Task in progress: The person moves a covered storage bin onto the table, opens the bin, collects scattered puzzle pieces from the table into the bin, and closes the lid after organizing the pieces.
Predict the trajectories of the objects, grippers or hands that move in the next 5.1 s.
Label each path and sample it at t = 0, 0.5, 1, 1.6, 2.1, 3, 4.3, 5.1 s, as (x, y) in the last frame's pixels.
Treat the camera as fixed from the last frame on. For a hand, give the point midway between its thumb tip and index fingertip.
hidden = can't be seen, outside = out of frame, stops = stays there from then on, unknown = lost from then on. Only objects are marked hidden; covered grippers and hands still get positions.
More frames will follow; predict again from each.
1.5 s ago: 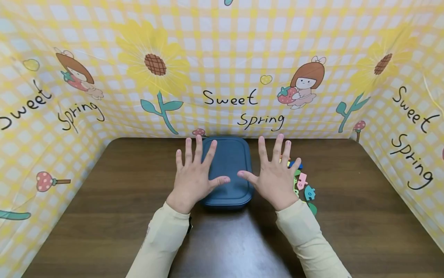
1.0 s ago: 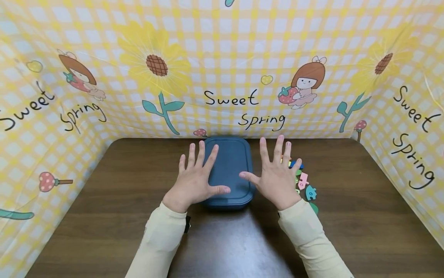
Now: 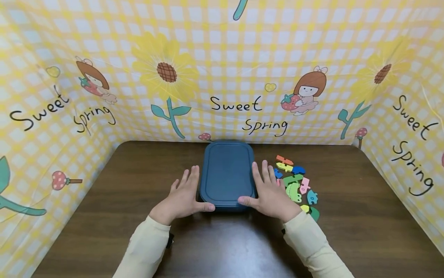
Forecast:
dark blue bin lid: (228, 173) (228, 173) (232, 174) (235, 175) (235, 172) (231, 169) (206, 167) (177, 173)
left hand: (200, 185) (204, 187) (207, 187) (210, 188) (210, 186) (205, 183) (180, 185) (149, 191)
right hand: (239, 179) (238, 186) (241, 186) (244, 187) (244, 185) (240, 181) (216, 182) (188, 187)

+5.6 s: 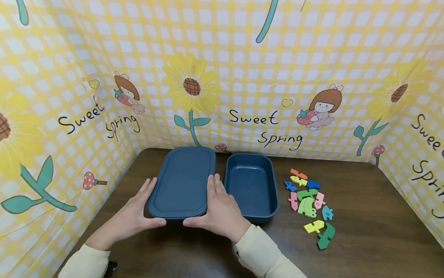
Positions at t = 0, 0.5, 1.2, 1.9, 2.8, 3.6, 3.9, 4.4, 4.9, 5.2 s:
dark blue bin lid: (184, 181) (175, 186) (179, 192) (181, 191) stops
left hand: (155, 196) (147, 200) (154, 203) (156, 201) (161, 196) (191, 189) (207, 190) (226, 192) (230, 194) unknown
right hand: (191, 195) (183, 200) (186, 204) (182, 203) (180, 201) (207, 191) (231, 190) (268, 184) (301, 182) (310, 186)

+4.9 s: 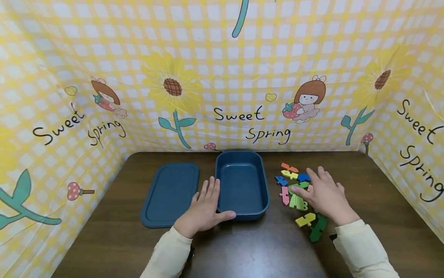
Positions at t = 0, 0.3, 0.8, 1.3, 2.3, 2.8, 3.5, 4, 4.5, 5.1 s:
dark blue puzzle piece: (304, 178) (304, 178) (304, 178) (304, 178) (304, 176) (304, 174) (296, 168) (289, 165) (282, 162) (271, 161)
right hand: (290, 178) (299, 180) (301, 175) (300, 177) (299, 178) (299, 175) (290, 169) (284, 167) (276, 165) (266, 163)

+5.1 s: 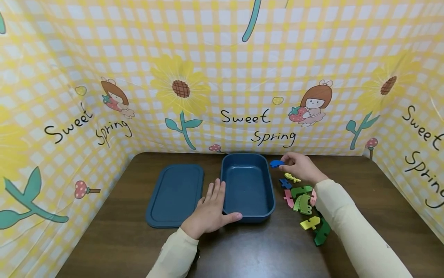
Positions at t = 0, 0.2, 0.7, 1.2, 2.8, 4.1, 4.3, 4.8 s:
dark blue puzzle piece: (277, 164) (272, 163) (263, 160) (252, 158) (242, 158) (240, 157) (239, 157) (236, 173)
right hand: (272, 165) (268, 165) (258, 162) (247, 159) (238, 160) (236, 158) (235, 158) (233, 161)

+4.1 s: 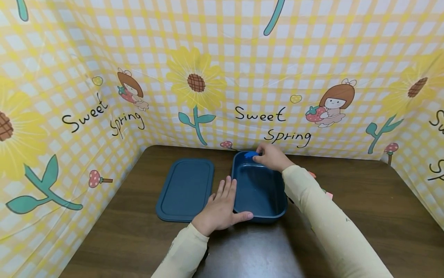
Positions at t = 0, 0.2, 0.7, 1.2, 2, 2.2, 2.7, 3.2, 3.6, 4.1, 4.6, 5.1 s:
dark blue puzzle piece: (251, 155) (251, 155) (246, 171) stops
right hand: (248, 156) (247, 156) (245, 159) (254, 152) (294, 160) (300, 164) (306, 171) stops

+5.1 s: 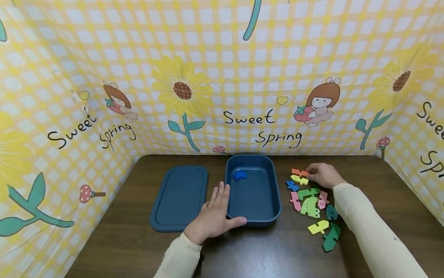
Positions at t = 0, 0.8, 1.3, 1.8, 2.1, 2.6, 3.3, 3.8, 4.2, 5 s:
orange puzzle piece: (300, 172) (298, 167) (293, 162) (287, 159) (280, 158) (272, 158) (265, 158) (260, 159) (257, 158) (256, 159)
right hand: (298, 174) (294, 169) (291, 164) (285, 161) (278, 161) (270, 160) (263, 160) (258, 160) (254, 160) (253, 160)

